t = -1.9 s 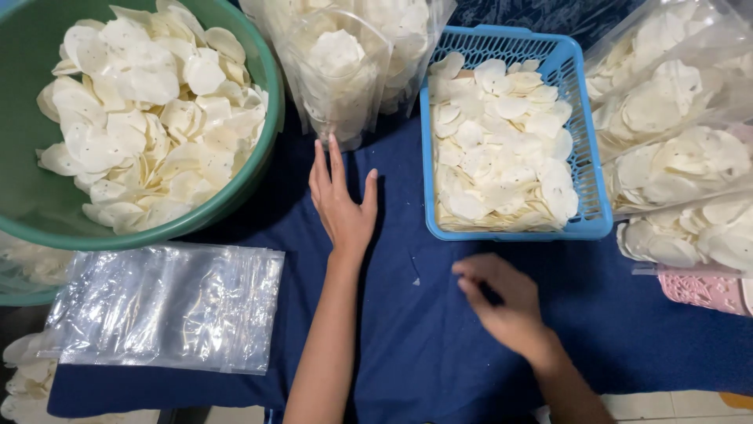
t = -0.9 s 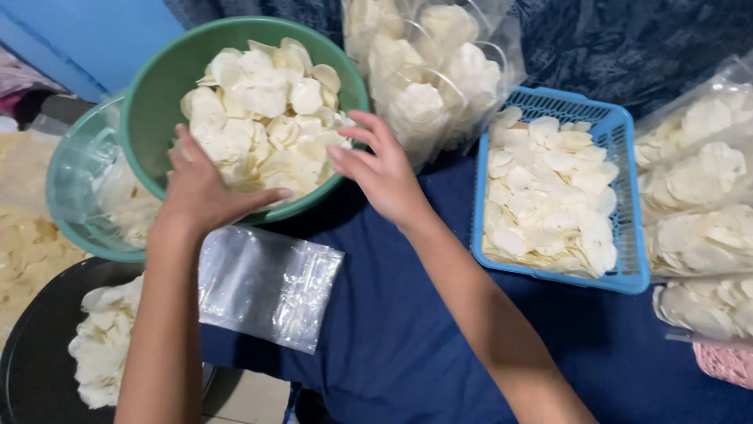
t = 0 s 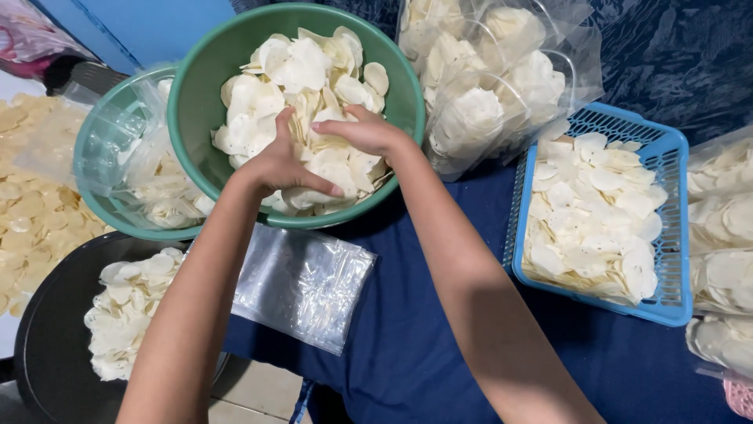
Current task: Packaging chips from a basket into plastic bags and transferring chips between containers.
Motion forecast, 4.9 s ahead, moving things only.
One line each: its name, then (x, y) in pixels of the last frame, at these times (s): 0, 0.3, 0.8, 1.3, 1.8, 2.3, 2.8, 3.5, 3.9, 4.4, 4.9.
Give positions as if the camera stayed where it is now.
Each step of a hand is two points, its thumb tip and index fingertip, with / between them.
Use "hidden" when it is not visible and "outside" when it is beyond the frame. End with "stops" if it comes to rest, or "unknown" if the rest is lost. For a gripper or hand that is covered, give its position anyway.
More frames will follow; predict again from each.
handful of white chips: (324, 147) (321, 139) (492, 106) (665, 208) (599, 209) stops
handful of white chips: hidden hidden hidden hidden (368, 100) (368, 100) (368, 100) (313, 63) (322, 81) (332, 69) (356, 42)
broken white chip: hidden hidden (391, 271) (391, 271) (391, 271) (422, 268) hidden hidden hidden hidden hidden
small white chip: hidden hidden hidden (480, 272) (480, 272) (479, 287) (643, 294) hidden hidden hidden hidden
left hand: (333, 190)/(288, 110) (319, 187)/(283, 78) (490, 179)/(475, 6) (636, 264)/(689, 158) (455, 300)/(466, 257) (412, 272)/(434, 251) (546, 260)/(536, 197) (320, 106)/(276, 58) (338, 127)/(297, 66) (344, 133)/(315, 65) (362, 105)/outside
right hand: (314, 125)/(344, 111) (326, 108)/(337, 89) (543, 44)/(527, 24) (717, 204)/(725, 174) (520, 310)/(513, 303) (476, 290)/(477, 278) (633, 297)/(688, 281) (345, 32)/(353, 60) (319, 50)/(343, 65) (332, 54)/(352, 52) (361, 2)/(384, 1)

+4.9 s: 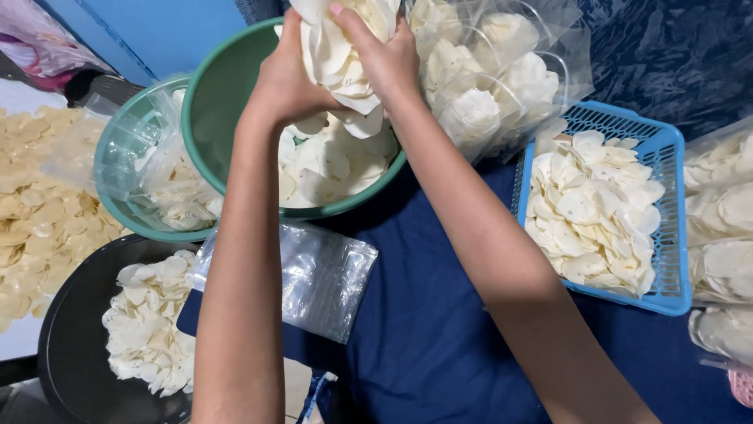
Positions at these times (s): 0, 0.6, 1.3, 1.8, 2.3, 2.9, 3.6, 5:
clear plastic zip bag: (308, 277) (308, 277) (308, 277) (308, 277) (308, 277) (312, 284) (378, 329) (553, 350)
handful of white chips: (341, 53) (721, 161) (633, 205) (649, 221) (649, 221) (649, 221) (649, 221) hidden
left hand: (350, 112)/(311, 6) (665, 209)/(696, 84) (601, 242)/(584, 196) (600, 291)/(579, 233) (368, 327)/(343, 290) (335, 316)/(328, 291) (389, 372)/(391, 388) outside/(563, 356)
right hand: (341, 17)/(366, 15) outside (611, 240)/(650, 203) (624, 291)/(654, 262) (648, 298)/(687, 277) (671, 311)/(699, 298) (674, 346)/(683, 340) (604, 412)/(599, 393)

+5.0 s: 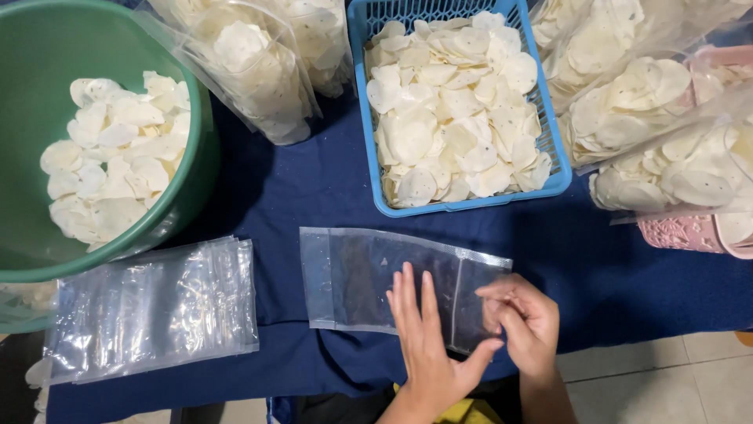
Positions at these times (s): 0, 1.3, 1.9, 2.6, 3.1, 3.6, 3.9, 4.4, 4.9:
clear plastic zip bag: (394, 283) (391, 226) (437, 211) (478, 310) (482, 331) (467, 320) (371, 294) (382, 219) (383, 125)
left hand: (501, 339)/(427, 278) (438, 287)/(445, 255) (496, 316)/(505, 288) (525, 355)/(440, 282) (418, 253)/(417, 246) (465, 292)/(402, 224) (322, 304)/(253, 203) (436, 292)/(467, 162) (406, 205)/(365, 78)
right hand: (495, 309)/(482, 294) (462, 277)/(466, 268) (481, 277)/(456, 235) (450, 279)/(450, 219) (444, 304)/(438, 238) (419, 298)/(412, 271) (435, 328)/(401, 305) (437, 271)/(449, 266) (460, 151)/(455, 117)

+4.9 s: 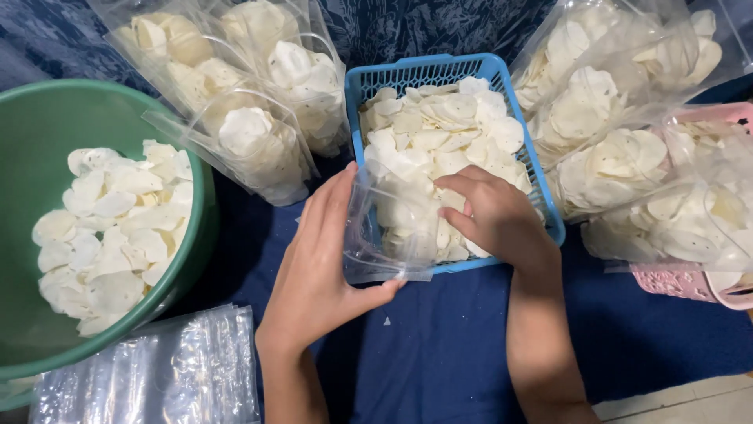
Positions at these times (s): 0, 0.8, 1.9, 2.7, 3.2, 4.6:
clear plastic zip bag: (379, 230) (366, 225) (349, 229) (340, 235) stops
left hand: (401, 283)/(356, 170) (399, 276)/(334, 165) (395, 262)/(333, 161) (398, 270)/(344, 165) (397, 264)/(340, 163) (402, 272)/(352, 166)
right hand: (447, 218)/(440, 187) (446, 198)/(440, 164) (429, 191)/(414, 184) (461, 170)/(480, 130) (413, 259)/(399, 231) (446, 177)/(443, 169)

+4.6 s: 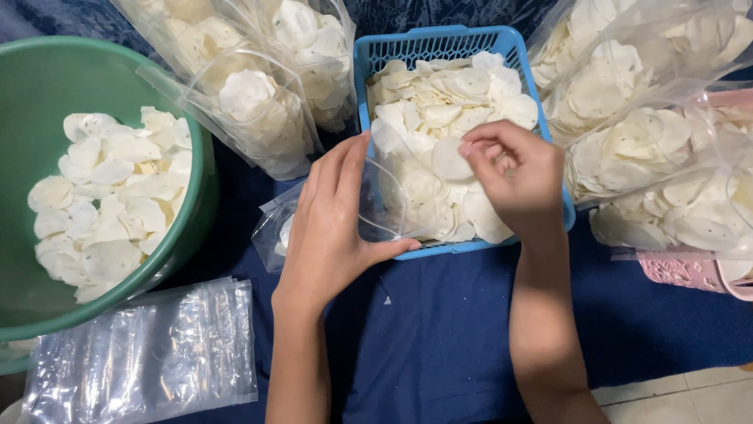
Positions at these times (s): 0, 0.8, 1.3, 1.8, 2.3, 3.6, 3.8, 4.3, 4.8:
round white chip: hidden hidden (421, 189) (418, 170) hidden hidden hidden hidden hidden
right hand: (467, 154)/(466, 145) (424, 197)/(442, 196) (417, 205)/(412, 178) (462, 158)/(456, 143) (419, 192)/(422, 159) (445, 229)/(433, 199) (444, 218)/(439, 207) (458, 176)/(453, 169) (485, 230)/(488, 192)

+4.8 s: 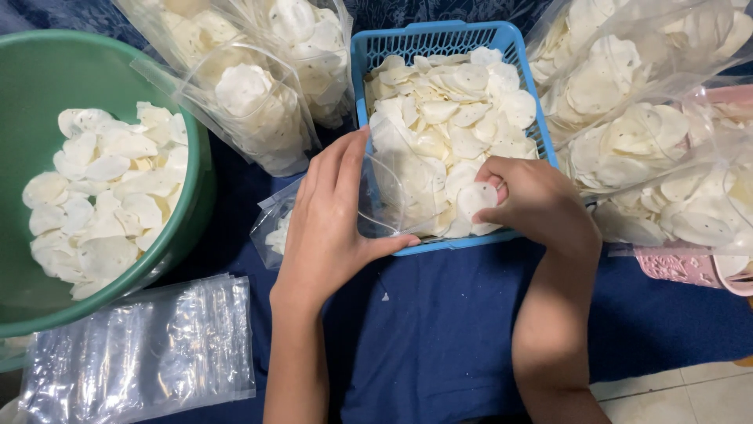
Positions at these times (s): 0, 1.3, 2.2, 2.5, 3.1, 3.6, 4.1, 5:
right hand: (483, 225)/(486, 188) (465, 200)/(465, 198) (438, 175)/(451, 178) (462, 158)/(461, 158) (433, 165)/(426, 152) (416, 175)/(416, 170) (450, 147)/(443, 137) (475, 138)/(478, 118)

